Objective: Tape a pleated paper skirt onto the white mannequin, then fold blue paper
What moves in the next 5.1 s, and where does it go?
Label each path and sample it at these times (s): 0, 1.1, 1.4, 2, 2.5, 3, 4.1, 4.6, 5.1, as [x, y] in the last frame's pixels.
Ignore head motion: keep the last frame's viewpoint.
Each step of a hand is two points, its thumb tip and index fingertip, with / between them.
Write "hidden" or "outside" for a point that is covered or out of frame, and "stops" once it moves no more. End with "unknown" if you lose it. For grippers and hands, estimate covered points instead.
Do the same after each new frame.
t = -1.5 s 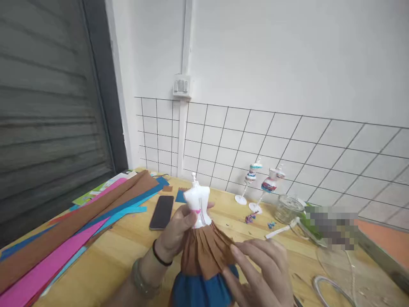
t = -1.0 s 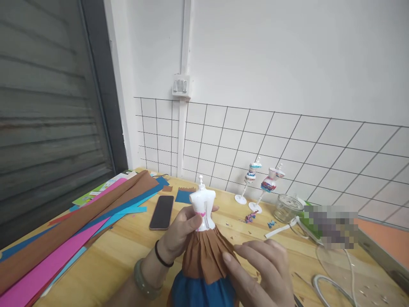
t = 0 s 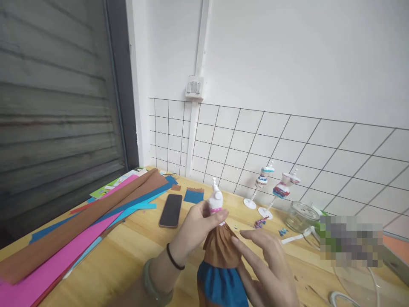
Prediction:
white mannequin with brown and blue pleated paper skirt: [220, 246] [221, 248] [221, 249] [224, 253] [224, 252] [219, 247] stops
left hand: [227, 211]/[222, 214] [230, 214]/[224, 215] [230, 213]/[223, 216] [235, 218]/[226, 219] [231, 215]/[224, 217] [228, 212]/[220, 209] stops
right hand: [245, 254]/[234, 241] [243, 274]/[234, 261] [243, 273]/[236, 264] [250, 275]/[240, 270] [248, 273]/[244, 271] [265, 260]/[262, 253] [242, 257]/[237, 255] [240, 262]/[233, 253] [243, 263]/[235, 256]

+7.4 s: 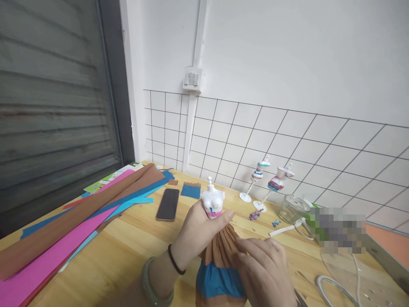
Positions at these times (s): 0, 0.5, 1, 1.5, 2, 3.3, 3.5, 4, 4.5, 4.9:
white mannequin with brown and blue pleated paper skirt: [219, 247] [214, 238] [218, 245] [217, 257] [225, 247] [223, 209] stops
left hand: [232, 211]/[222, 216] [224, 203]/[217, 202] [231, 211]/[216, 217] [238, 226]/[229, 222] [233, 229]/[222, 208] [209, 215]/[210, 202] [207, 213]/[206, 203] [206, 238]/[198, 235] [223, 251]/[221, 243] [230, 242]/[224, 243]
right hand: [243, 257]/[237, 258] [242, 261]/[233, 256] [237, 225]/[236, 223] [243, 215]/[234, 211] [238, 198]/[232, 201] [235, 185]/[229, 176] [250, 186]/[246, 174] [326, 277]/[314, 269] outside/[294, 305] [267, 236]/[258, 221]

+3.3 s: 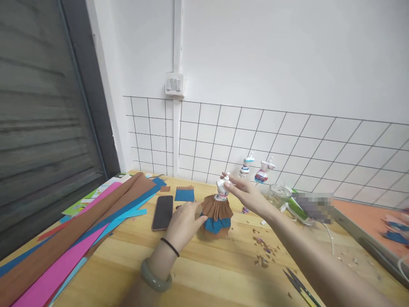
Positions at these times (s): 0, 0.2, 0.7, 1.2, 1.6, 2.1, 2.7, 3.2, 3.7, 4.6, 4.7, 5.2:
roll of white tape: [321, 265] [321, 265] [321, 265] [321, 265] [321, 265] [321, 265] [321, 265] [321, 265] [321, 265] [321, 259] [318, 253] [275, 229]
left hand: [205, 216]/[204, 204] [202, 215]/[200, 205] [204, 240]/[196, 238] [222, 249]/[219, 241] [227, 239]/[222, 241] [226, 238]/[223, 237] [223, 240]/[220, 236] [223, 236]/[220, 237] [235, 249]/[229, 245] unknown
right hand: [226, 184]/[219, 176] [239, 183]/[234, 172] [309, 252]/[299, 247] [300, 288]/[288, 283] [259, 227]/[250, 214] [225, 174]/[219, 176] [227, 174]/[220, 173] [228, 174]/[221, 173] [246, 180]/[240, 173] [317, 261]/[317, 272] [320, 257]/[318, 265] [293, 245]/[287, 251]

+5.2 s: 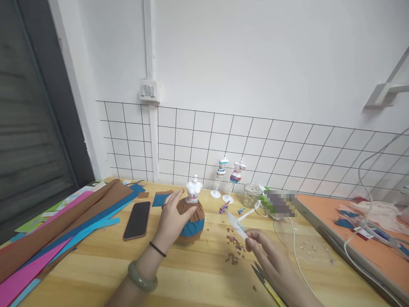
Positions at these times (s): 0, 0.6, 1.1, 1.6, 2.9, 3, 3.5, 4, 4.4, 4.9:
white mannequin with brown and blue pleated paper skirt: [192, 211] [192, 211] [184, 208] [175, 228] [172, 223] [175, 222] [189, 222] stops
roll of white tape: [238, 227] [214, 200] [212, 221] [205, 255] [202, 247] [206, 234] [222, 198] [221, 201] [220, 199] [222, 212]
left hand: [193, 207]/[186, 191] [190, 202]/[188, 204] [186, 197]/[184, 186] [183, 207]/[187, 196] [180, 207]/[182, 196] [182, 207]/[184, 197] [194, 211]/[193, 195] [194, 217]/[192, 192] [199, 230]/[197, 213] [198, 221]/[199, 230]
right hand: [250, 240]/[246, 246] [215, 214]/[215, 217] [215, 224]/[216, 231] [204, 241]/[203, 250] [214, 257]/[205, 255] [217, 239]/[214, 232] [227, 220]/[227, 216] [219, 223]/[219, 238] [215, 222]/[212, 230] [218, 215]/[223, 206]

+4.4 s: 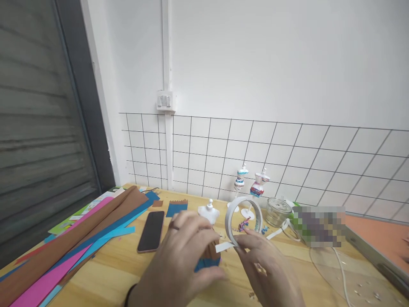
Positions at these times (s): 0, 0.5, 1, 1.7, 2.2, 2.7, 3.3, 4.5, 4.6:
white mannequin with brown and blue pleated paper skirt: [208, 243] [208, 243] [208, 243] [208, 243] [208, 243] [208, 243] [204, 244] outside outside
roll of white tape: [244, 223] [247, 239] [237, 241] [233, 237] [232, 234] [232, 233] [227, 233] [283, 303] [284, 302]
left hand: [219, 260]/[217, 239] [219, 250]/[219, 260] [205, 235]/[194, 243] [200, 228]/[196, 240] [199, 227]/[196, 237] [199, 226]/[196, 237] [198, 226]/[197, 236] [234, 274]/[221, 280] [234, 271]/[221, 276]
right hand: [238, 250]/[235, 259] [242, 242]/[247, 229] [227, 238]/[230, 244] [220, 230]/[228, 236] [219, 228]/[228, 234] [218, 228]/[228, 235] [216, 226]/[225, 233] [258, 277]/[273, 295] [255, 270]/[270, 289]

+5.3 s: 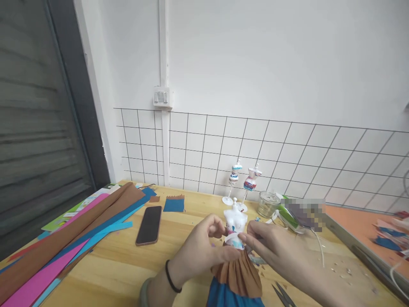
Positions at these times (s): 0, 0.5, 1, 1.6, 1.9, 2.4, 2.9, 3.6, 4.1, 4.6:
white mannequin with brown and blue pleated paper skirt: [236, 266] [233, 264] [211, 249] [222, 255] [224, 258] [225, 260] [225, 264] [227, 265] [233, 278] [235, 281]
roll of white tape: [257, 254] [253, 253] [246, 267] [249, 252] [252, 253] [253, 251] [264, 267] [262, 265] stops
left hand: [240, 253]/[224, 237] [236, 245]/[229, 236] [216, 227]/[214, 224] [230, 237]/[221, 231] [232, 241]/[223, 232] [226, 228]/[222, 235] [228, 232]/[222, 237] [228, 232]/[223, 238] [235, 243]/[226, 245] [232, 243]/[227, 247]
right hand: [242, 233]/[255, 250] [238, 232]/[254, 250] [236, 253]/[253, 270] [234, 231]/[253, 248] [233, 231]/[254, 247] [237, 232]/[255, 246] [242, 238]/[258, 254] [243, 239]/[259, 255] [246, 260]/[246, 263] [251, 263]/[246, 265]

